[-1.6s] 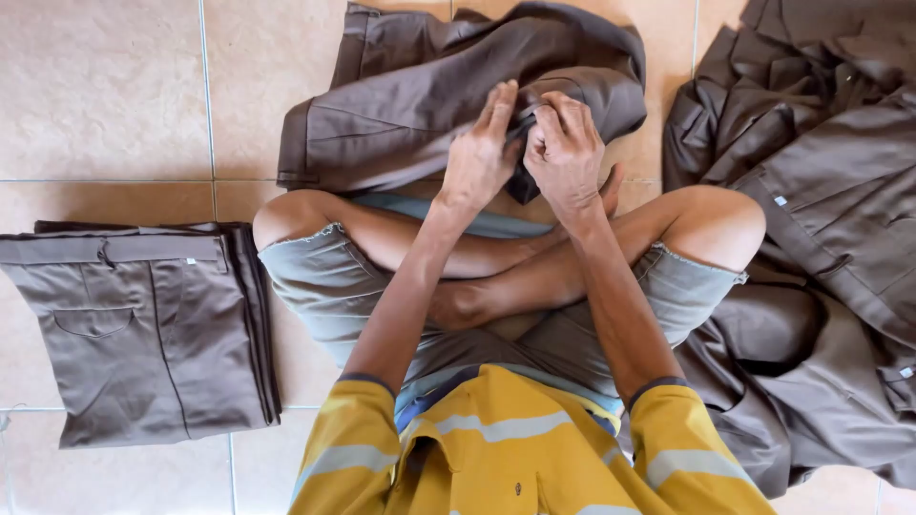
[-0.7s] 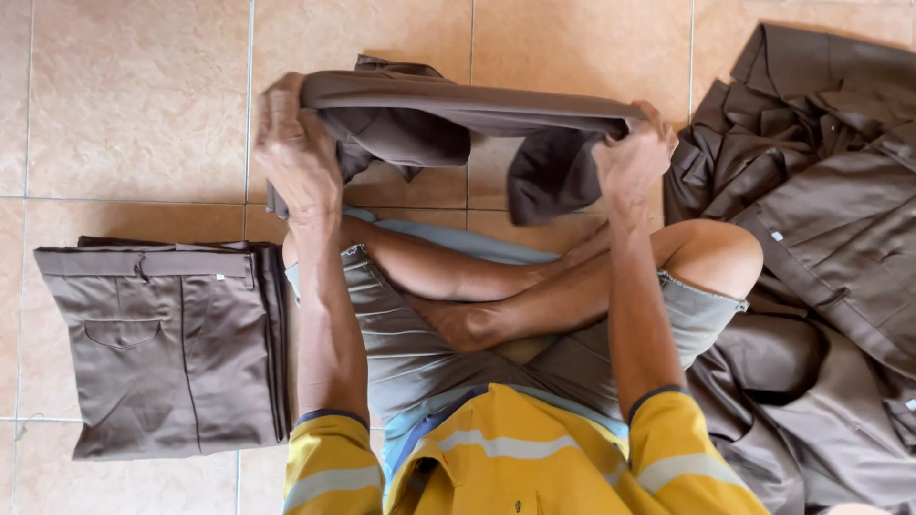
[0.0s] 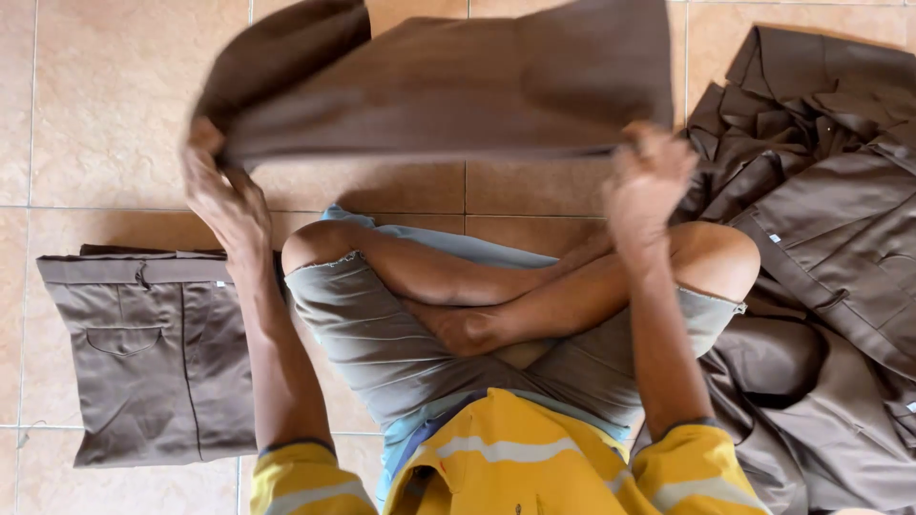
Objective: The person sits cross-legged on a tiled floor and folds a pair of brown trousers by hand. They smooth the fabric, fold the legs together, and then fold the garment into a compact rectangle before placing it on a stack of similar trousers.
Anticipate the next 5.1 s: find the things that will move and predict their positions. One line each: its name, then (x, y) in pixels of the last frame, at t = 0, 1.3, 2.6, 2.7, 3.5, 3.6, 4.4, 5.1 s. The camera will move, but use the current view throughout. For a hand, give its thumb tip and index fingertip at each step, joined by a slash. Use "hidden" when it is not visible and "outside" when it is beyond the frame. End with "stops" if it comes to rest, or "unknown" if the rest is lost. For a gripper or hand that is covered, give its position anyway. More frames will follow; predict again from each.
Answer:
brown trousers: (437, 89) (386, 123) (380, 129) (381, 125) (392, 133) (390, 132) (368, 139) (412, 131)
left hand: (214, 167)/(220, 140) (343, 173)/(320, 157) (394, 209)/(395, 169) (394, 208)/(395, 170) (396, 212)/(392, 165) (396, 212)/(391, 164) (433, 223)/(454, 194) (431, 221)/(427, 175)
right hand: (635, 163)/(627, 167) (584, 162)/(605, 163) (582, 149)/(608, 141) (600, 137)/(604, 144) (614, 154)/(618, 159) (615, 159)/(619, 159) (555, 118)/(551, 117) (640, 145)/(689, 131)

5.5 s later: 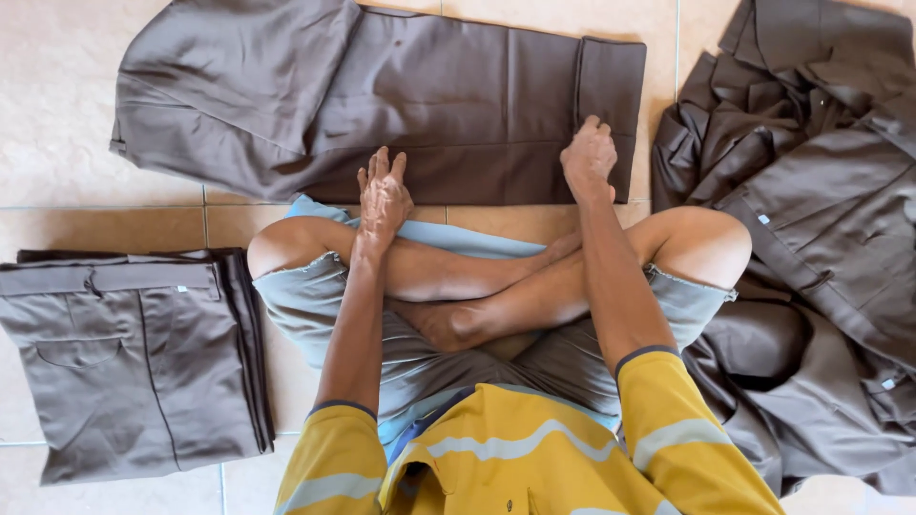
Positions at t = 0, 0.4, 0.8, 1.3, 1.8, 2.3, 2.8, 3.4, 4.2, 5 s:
brown trousers: (379, 103) (338, 107) (329, 112) (423, 96) (433, 97) (431, 92) (426, 97) (434, 112) (385, 108) (427, 98)
left hand: (399, 189)/(403, 154) (385, 169)/(383, 144) (377, 176)/(360, 151) (395, 170)/(382, 145) (404, 170)/(400, 157) (479, 142)/(473, 139) (461, 160)/(452, 153) (461, 179)/(461, 159) (469, 218)/(466, 211) (352, 128)/(342, 133)
right hand: (576, 143)/(590, 130) (477, 91)/(469, 86) (520, 132)/(535, 138) (624, 127)/(657, 129) (634, 124)/(663, 133) (641, 118)/(663, 133) (638, 124)/(662, 134) (661, 113)/(678, 113) (480, 149)/(504, 149) (537, 148)/(546, 150)

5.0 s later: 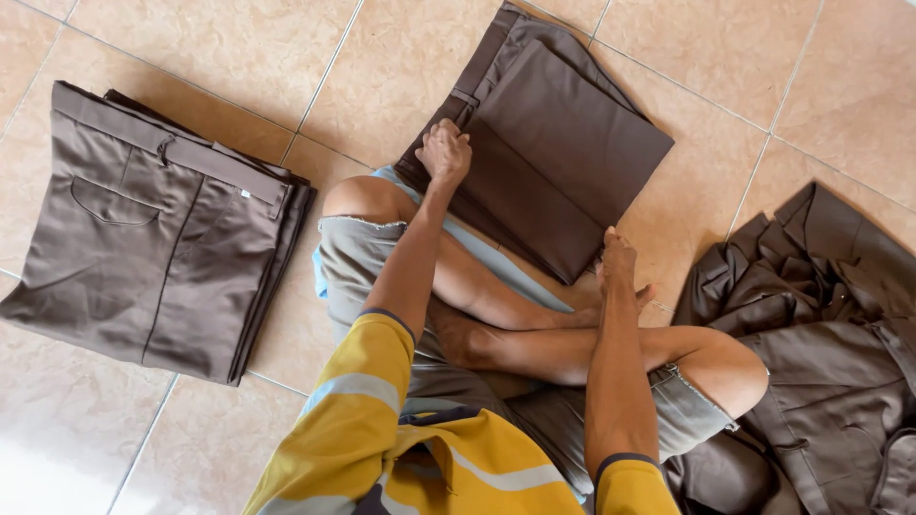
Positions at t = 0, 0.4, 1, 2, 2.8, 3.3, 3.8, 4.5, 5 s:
brown trousers: (541, 143) (540, 137) (536, 147) (496, 55) (550, 142) (547, 149) (593, 153) (583, 152) (583, 153)
left hand: (467, 135)/(456, 135) (443, 129)/(432, 130) (457, 131)/(428, 117) (629, 38)/(627, 69) (504, 241)/(510, 215) (510, 241)/(513, 219) (492, 186)/(475, 178) (465, 134)/(467, 147) (461, 109)/(456, 118)
right hand: (610, 227)/(613, 233) (582, 216)/(602, 228) (571, 220)/(607, 226) (577, 213)/(600, 221) (579, 214)/(587, 224) (552, 232)/(570, 235) (594, 227)/(625, 216) (528, 274)/(533, 267) (526, 294)/(529, 277)

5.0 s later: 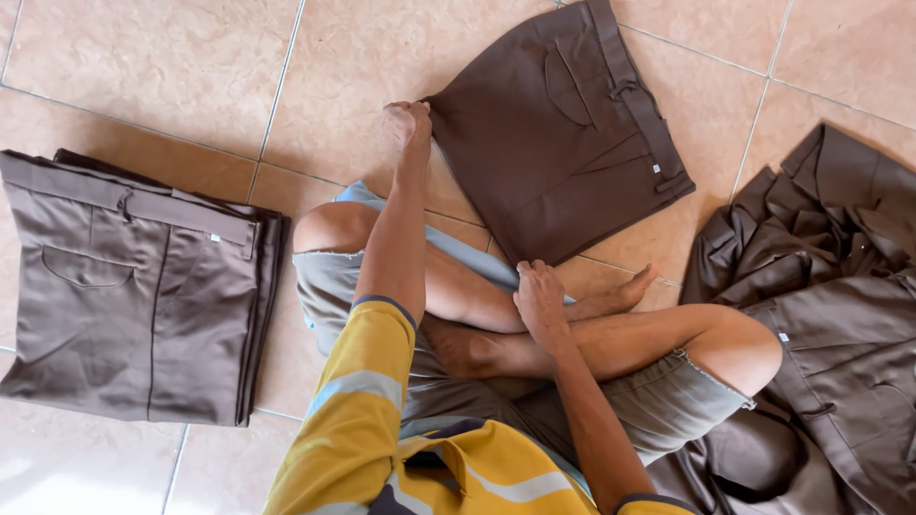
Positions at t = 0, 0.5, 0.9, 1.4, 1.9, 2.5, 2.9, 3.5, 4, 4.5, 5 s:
brown trousers: (563, 136) (565, 141) (563, 139) (525, 143) (530, 149) (535, 145) (538, 151) (532, 152) (543, 161) stops
left hand: (427, 107)/(422, 116) (490, 126)/(446, 99) (585, 227)/(570, 168) (505, 232)/(509, 161) (510, 233)/(512, 168) (506, 196)/(474, 135) (479, 171)/(445, 130) (451, 167)/(447, 135) (489, 168)/(458, 129) (499, 181)/(456, 135) (447, 156)/(433, 141)
right hand: (522, 294)/(523, 276) (514, 285)/(518, 275) (527, 291)/(526, 285) (576, 218)/(604, 221) (592, 226)/(615, 221) (565, 200)/(602, 184) (603, 203)/(627, 197) (578, 218)/(610, 198) (597, 198)/(639, 186) (578, 196)/(612, 178) (600, 196)/(626, 195)

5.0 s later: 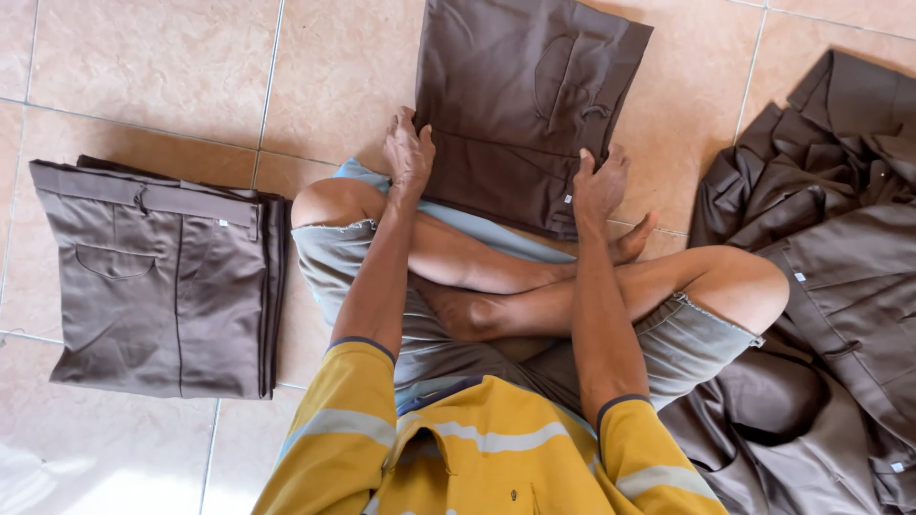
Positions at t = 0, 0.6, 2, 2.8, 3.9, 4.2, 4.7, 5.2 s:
brown trousers: (522, 114) (522, 116) (58, 343) (84, 319) hidden hidden hidden hidden
left hand: (427, 124)/(411, 111) (437, 119)/(411, 110) (136, 405)/(155, 404) (212, 381)/(169, 386) (801, 216)/(824, 137) outside (904, 322)/outside (915, 320)/(867, 260)
right hand: (584, 148)/(611, 144) (591, 145)/(609, 153) (177, 216)/(187, 194) (200, 219)/(170, 195) (909, 279)/outside outside outside (828, 314)/(824, 331)

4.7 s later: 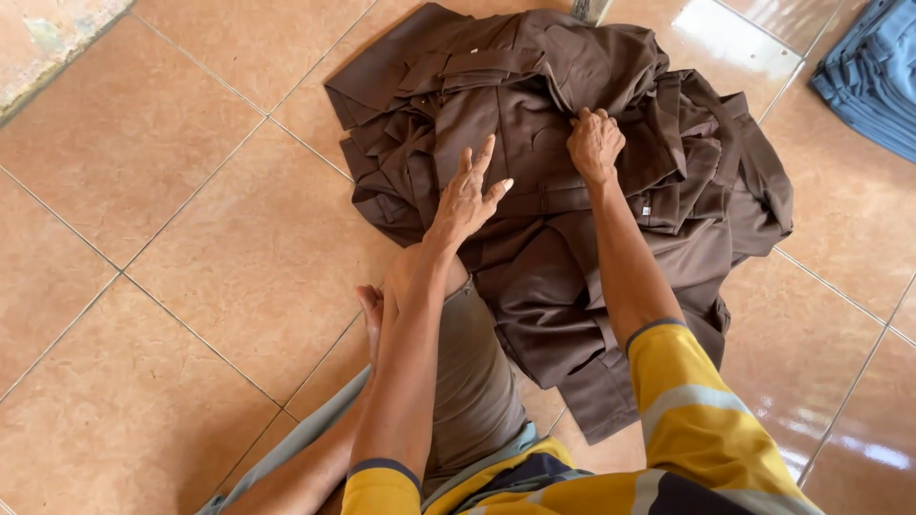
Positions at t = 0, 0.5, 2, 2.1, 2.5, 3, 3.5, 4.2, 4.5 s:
brown trousers: (551, 69) (532, 111) (38, 443) outside outside (197, 418) (209, 390) (237, 395) (232, 412)
left hand: (511, 183)/(491, 137) (509, 177)/(469, 167) outside outside (174, 343)/(172, 330) (304, 395)/(264, 377) (207, 409)/(206, 406) (294, 386)/(267, 382) (285, 381)/(250, 392)
right hand: (572, 120)/(580, 120) (489, 222)/(503, 230) (165, 329)/(142, 309) (121, 378)/(106, 355) outside/(191, 511) (280, 381)/(279, 370) (322, 388)/(338, 368) (304, 352)/(309, 340) (311, 309)/(302, 279)

